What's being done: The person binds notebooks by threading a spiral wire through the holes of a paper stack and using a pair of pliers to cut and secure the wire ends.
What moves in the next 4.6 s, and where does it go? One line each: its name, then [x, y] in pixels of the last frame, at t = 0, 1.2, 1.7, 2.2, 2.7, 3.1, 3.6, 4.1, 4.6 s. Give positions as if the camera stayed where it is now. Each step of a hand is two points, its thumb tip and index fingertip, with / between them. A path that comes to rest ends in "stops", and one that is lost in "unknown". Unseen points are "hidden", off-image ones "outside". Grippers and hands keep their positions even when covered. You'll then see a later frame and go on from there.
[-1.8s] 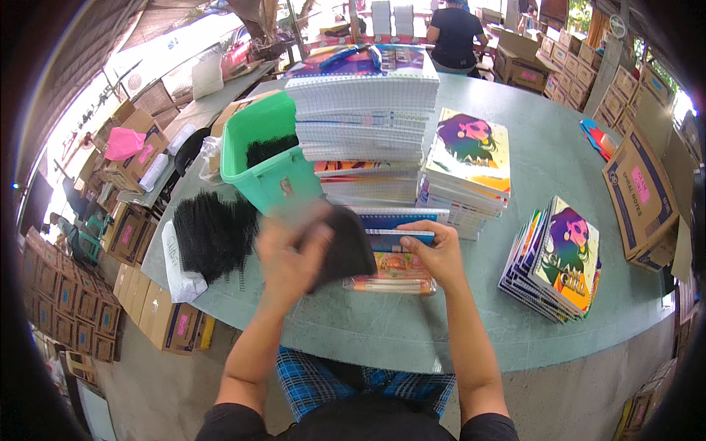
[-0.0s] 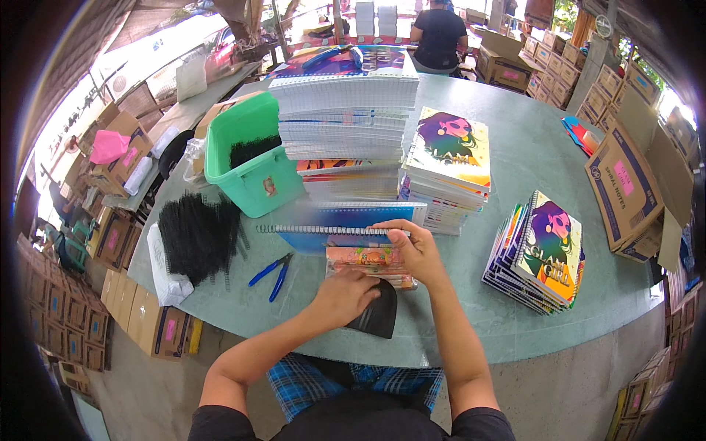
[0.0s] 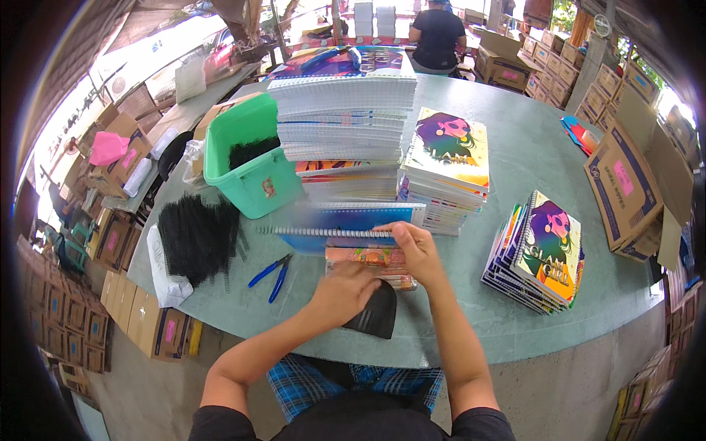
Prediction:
blue-handled pliers: [276, 271] [276, 271] [276, 271] [271, 266] [265, 249] [262, 251] [269, 272] [281, 270] [286, 269]
notebook with blue back and illustrated cover: [340, 240] [324, 235] [314, 243] [328, 242] [332, 241] [340, 237] [321, 231] [513, 152] [559, 235]
black spiral coil: [329, 232] [327, 221] [323, 221] [360, 222] [360, 223] [364, 226] hidden hidden hidden
left hand: [376, 285]/[379, 267] [405, 235]/[396, 228] [399, 239]/[397, 221] [282, 279]/[276, 264] [292, 249]/[288, 247] [293, 253]/[295, 252] [295, 278]/[288, 264] [291, 271]/[282, 254] [293, 271]/[282, 254]
right hand: [392, 228]/[378, 230] [395, 233]/[387, 227] [394, 236]/[392, 228] [292, 228]/[287, 212] [297, 230]/[284, 222] [297, 232]/[302, 218] [344, 235]/[340, 196] [566, 196]/[566, 178] [583, 255]/[588, 249]

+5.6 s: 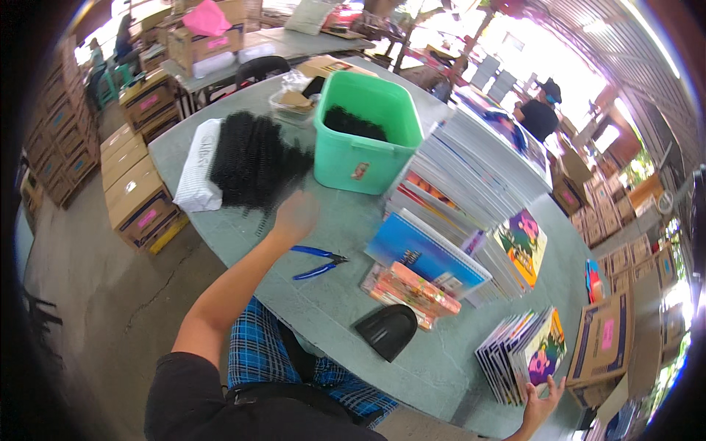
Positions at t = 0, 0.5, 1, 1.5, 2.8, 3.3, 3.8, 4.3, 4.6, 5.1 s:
black rubber pad: [387, 331] [387, 331] [387, 331] [387, 331] [387, 331] [387, 331] [387, 331] [383, 252] [370, 290] [396, 270]
notebook with blue back and illustrated cover: [426, 256] [426, 256] [450, 273] [458, 275] [465, 282] [464, 282] [467, 283] [463, 278] [452, 271] [461, 272]
black spiral coil: hidden [299, 175] [333, 205] [380, 246] [367, 232] [369, 234] [378, 230] [369, 227] [364, 226] [399, 235]
left hand: [323, 208]/[311, 204] [306, 174]/[298, 169] [369, 272]/[373, 259] [392, 252]/[394, 238] [379, 245]/[380, 231] [367, 242]/[363, 232] [376, 237]/[375, 226] [375, 246]/[384, 224] [369, 280]/[384, 271] [381, 261]/[396, 251]
right hand: [537, 384]/[555, 374] [427, 250]/[437, 234] [388, 249]/[402, 241] [400, 249]/[404, 240] [399, 254]/[396, 231] [400, 256]/[400, 236] [397, 245]/[407, 233] [421, 261]/[426, 254] [420, 259]/[421, 253] [423, 266]/[425, 259]

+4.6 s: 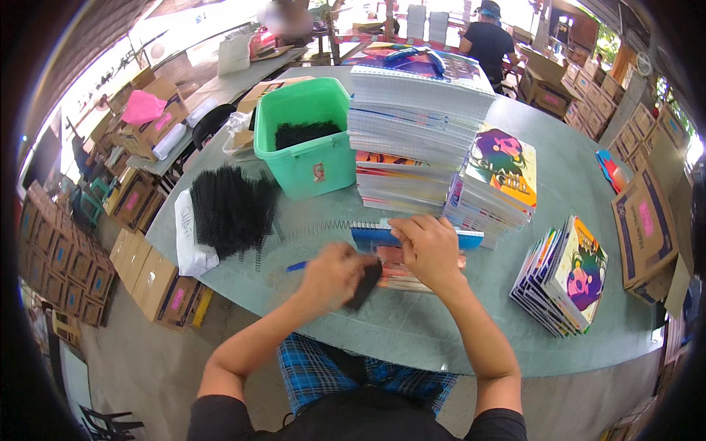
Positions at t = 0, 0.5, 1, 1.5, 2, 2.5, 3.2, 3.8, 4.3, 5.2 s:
black rubber pad: [363, 282] [372, 254] [365, 231] [362, 218] [373, 218] [404, 223] [425, 323] [418, 325] stops
blue-handled pliers: [298, 267] [298, 267] [298, 267] [298, 267] [298, 267] [298, 267] [298, 267] [298, 267] [298, 267] [343, 237]
notebook with blue back and illustrated cover: [410, 236] [417, 236] [414, 237] [420, 237] [423, 236] [437, 239] [394, 232] [377, 235] [377, 234] [414, 234]
black spiral coil: [329, 226] [365, 220] [397, 225] hidden hidden hidden [403, 216] [378, 219] [378, 218] [424, 220]
left hand: [360, 273]/[369, 259] [358, 252]/[366, 236] [352, 225]/[354, 204] [368, 223]/[372, 202] [368, 214]/[371, 197] [387, 212]/[384, 191] [427, 310]/[435, 294] [453, 244]/[459, 229] [454, 251]/[461, 236] [348, 244]/[353, 239]
right hand: [398, 233]/[396, 227] [403, 238]/[401, 231] [440, 232]/[442, 225] [434, 241]/[433, 228] [438, 236]/[435, 230] [457, 220]/[433, 227] [440, 229]/[434, 213] [447, 245]/[444, 244] [449, 251]/[446, 241] [366, 221]/[348, 208]

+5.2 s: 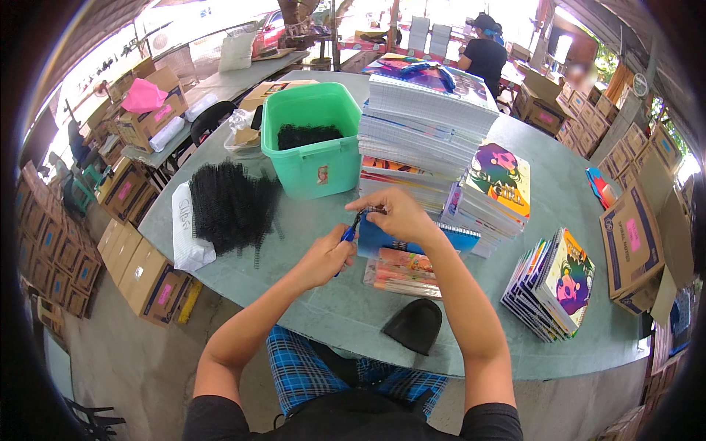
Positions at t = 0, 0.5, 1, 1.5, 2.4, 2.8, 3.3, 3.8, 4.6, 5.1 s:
blue-handled pliers: [349, 235] [351, 252] [336, 251] [349, 256] [340, 257] [339, 256] [324, 254] stops
notebook with blue back and illustrated cover: [414, 237] [424, 237] [398, 228] [609, 218] [570, 275] stops
notebook with blue back and illustrated cover: hidden hidden hidden hidden hidden hidden [474, 254] [418, 239] [415, 237] [403, 234]
bunch of unbound notebooks: [499, 176] [499, 176] [499, 176] [499, 176] [499, 176] [508, 182] [492, 215] [420, 218] [417, 210] [426, 217]
black spiral coil: [425, 224] [431, 230] [537, 223] [625, 216] hidden hidden hidden hidden hidden hidden
left hand: [351, 243]/[355, 239] [356, 232]/[363, 252] [340, 258]/[341, 251] [354, 259]/[354, 262] [341, 265]/[331, 246] [343, 265]/[333, 246] [419, 257]/[413, 214] [385, 253]/[380, 225] [283, 201]/[273, 198] [236, 160]/[231, 154]
right hand: [370, 221]/[353, 208] [367, 219]/[371, 210] [358, 184]/[359, 156] [615, 215]/[621, 213] [492, 201]/[499, 184] [480, 209]/[479, 191] [562, 270]/[570, 233] [468, 239]/[475, 211] [470, 214]/[461, 216] [421, 222]/[423, 202]

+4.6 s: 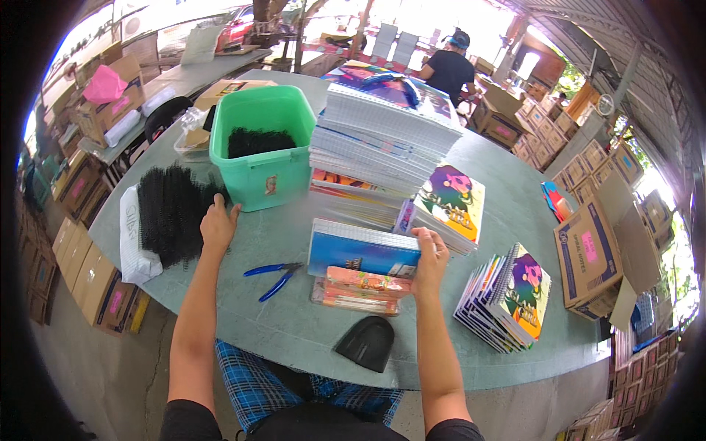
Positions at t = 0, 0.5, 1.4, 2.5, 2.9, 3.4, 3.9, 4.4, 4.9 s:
black rubber pad: [366, 343] [366, 343] [366, 343] [366, 343] [366, 343] [350, 312] [318, 282] [325, 296] [335, 300]
notebook with blue back and illustrated cover: [364, 256] [352, 255] [384, 260] [381, 265] [382, 264] [365, 263] [355, 262] [356, 260] [365, 260]
black spiral coil: hidden [191, 182] [299, 253] [299, 247] [294, 245] [271, 255] [256, 247] [297, 243] [324, 239]
left hand: [230, 211]/[220, 208] [182, 169]/[177, 163] [308, 255]/[303, 253] [290, 249]/[289, 238] [299, 256]/[295, 244] [343, 308]/[346, 283] [299, 262]/[307, 246] [318, 276]/[324, 258] [335, 288]/[347, 272]
right hand: [422, 233]/[413, 234] [371, 243]/[374, 222] [315, 253]/[331, 245] [319, 251]/[327, 247] [324, 251]/[327, 237] [371, 261]/[375, 254] [359, 259]/[361, 255] [364, 263]/[359, 253] [391, 269]/[392, 259]

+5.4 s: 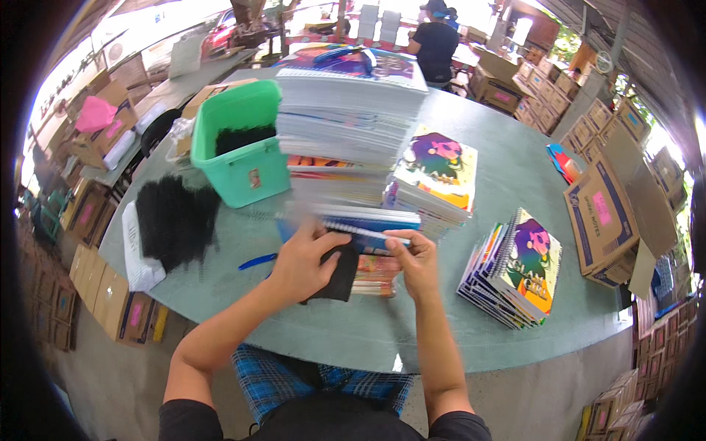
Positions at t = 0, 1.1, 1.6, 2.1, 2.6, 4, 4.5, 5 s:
black rubber pad: [335, 272] [364, 257] [370, 332] stops
blue-handled pliers: [259, 261] [259, 261] [259, 261] [259, 261] [272, 262] [268, 246] [258, 249] [218, 121]
notebook with blue back and illustrated cover: [360, 238] [391, 224] [333, 241] [332, 239] [366, 241] [355, 236] [361, 236] [362, 243]
black spiral coil: [344, 227] hidden [330, 231] [325, 224] [348, 234] [359, 230] stops
left hand: [337, 257]/[346, 238] [352, 224]/[358, 205] [382, 264]/[392, 249] [407, 249]/[409, 241] [267, 279]/[267, 254] [281, 254]/[277, 244] [274, 258]/[272, 262] [244, 134]/[238, 139]
right hand: [385, 240]/[382, 234] [391, 231]/[365, 235] [387, 244]/[387, 236] [395, 256]/[390, 245] [298, 247]/[297, 230] [294, 223]/[285, 213] [297, 225]/[297, 214] [298, 244]/[295, 236]

